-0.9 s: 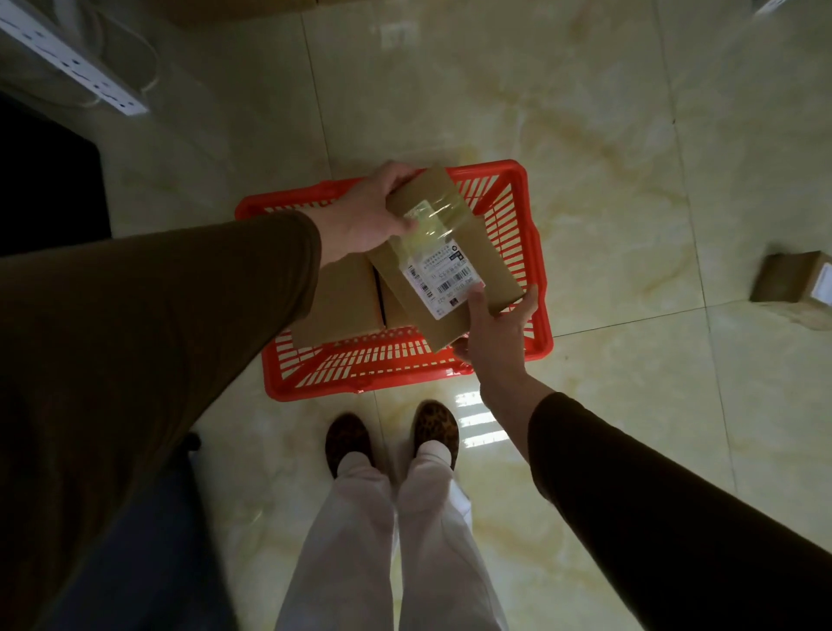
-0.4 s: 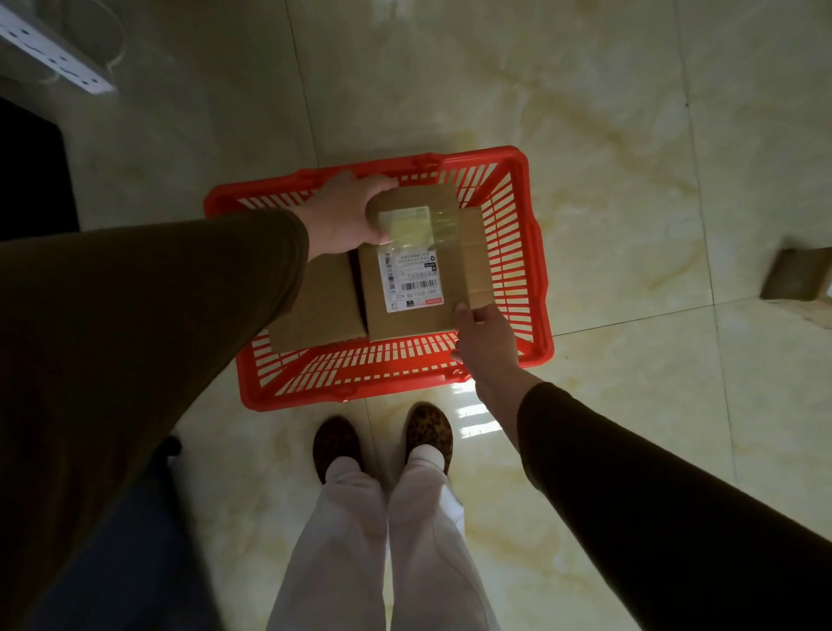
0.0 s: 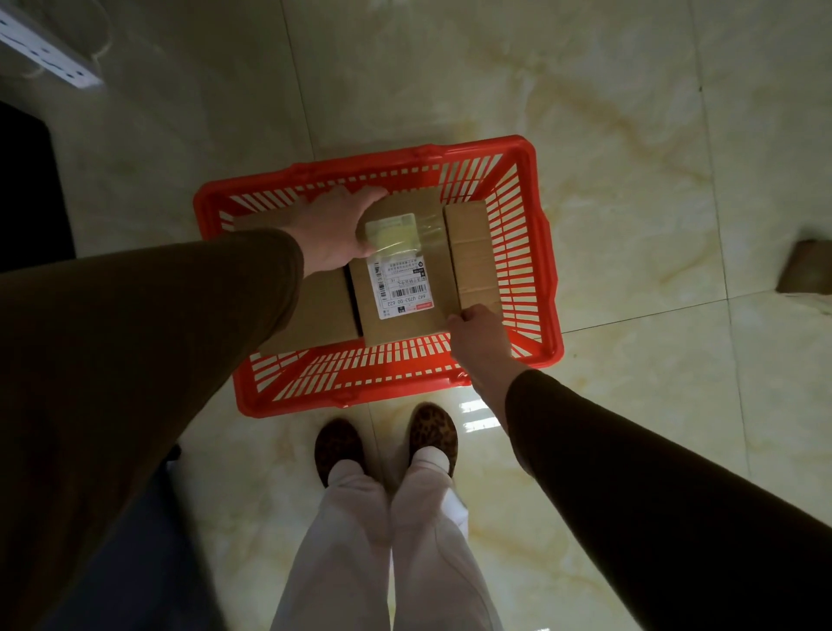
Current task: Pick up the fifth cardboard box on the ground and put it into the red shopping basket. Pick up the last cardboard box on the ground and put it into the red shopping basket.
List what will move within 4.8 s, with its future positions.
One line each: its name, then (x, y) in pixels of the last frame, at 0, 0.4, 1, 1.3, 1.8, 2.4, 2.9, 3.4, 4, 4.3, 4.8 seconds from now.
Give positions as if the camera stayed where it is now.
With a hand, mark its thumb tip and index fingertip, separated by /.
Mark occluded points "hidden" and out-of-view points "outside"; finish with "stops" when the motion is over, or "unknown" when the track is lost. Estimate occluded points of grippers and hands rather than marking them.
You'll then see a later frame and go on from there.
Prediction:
cardboard box with white and yellow label: (403, 265) (400, 266) (395, 265) (383, 263) stops
small cardboard box with white label: (811, 276) (811, 276) (811, 276) (811, 276) (811, 276) (811, 276) (811, 276) (811, 276) (809, 283) (790, 284) (818, 247)
left hand: (372, 253)/(383, 188) (367, 251)/(377, 187) (366, 253)/(377, 181) (386, 270)/(385, 187) (561, 339)/(550, 244) outside outside outside outside outside outside
right hand: (452, 314)/(454, 318) (455, 317)/(455, 311) (446, 318)/(450, 320) (470, 301)/(473, 289) (659, 350)/(676, 315) outside outside outside outside outside outside

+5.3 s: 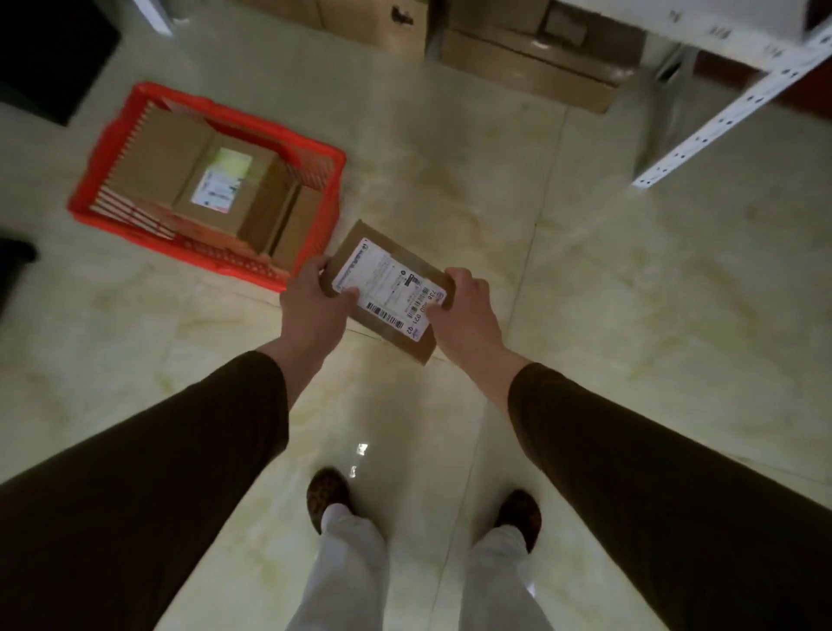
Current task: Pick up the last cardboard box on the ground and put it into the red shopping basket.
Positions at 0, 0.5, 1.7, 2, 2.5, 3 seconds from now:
small cardboard box with white label: (387, 290) (282, 252) (260, 196) (251, 191) (254, 196) (279, 200)
left hand: (353, 290)/(340, 264) (246, 243)/(217, 213) (229, 169)/(220, 146) (214, 161)/(232, 136) (230, 127)/(235, 94) (263, 148)/(287, 133)
right hand: (433, 302)/(446, 272) (310, 261)/(324, 241) (255, 167)/(295, 170) (261, 165)/(287, 179) (238, 202)/(266, 215) (239, 210)/(254, 226)

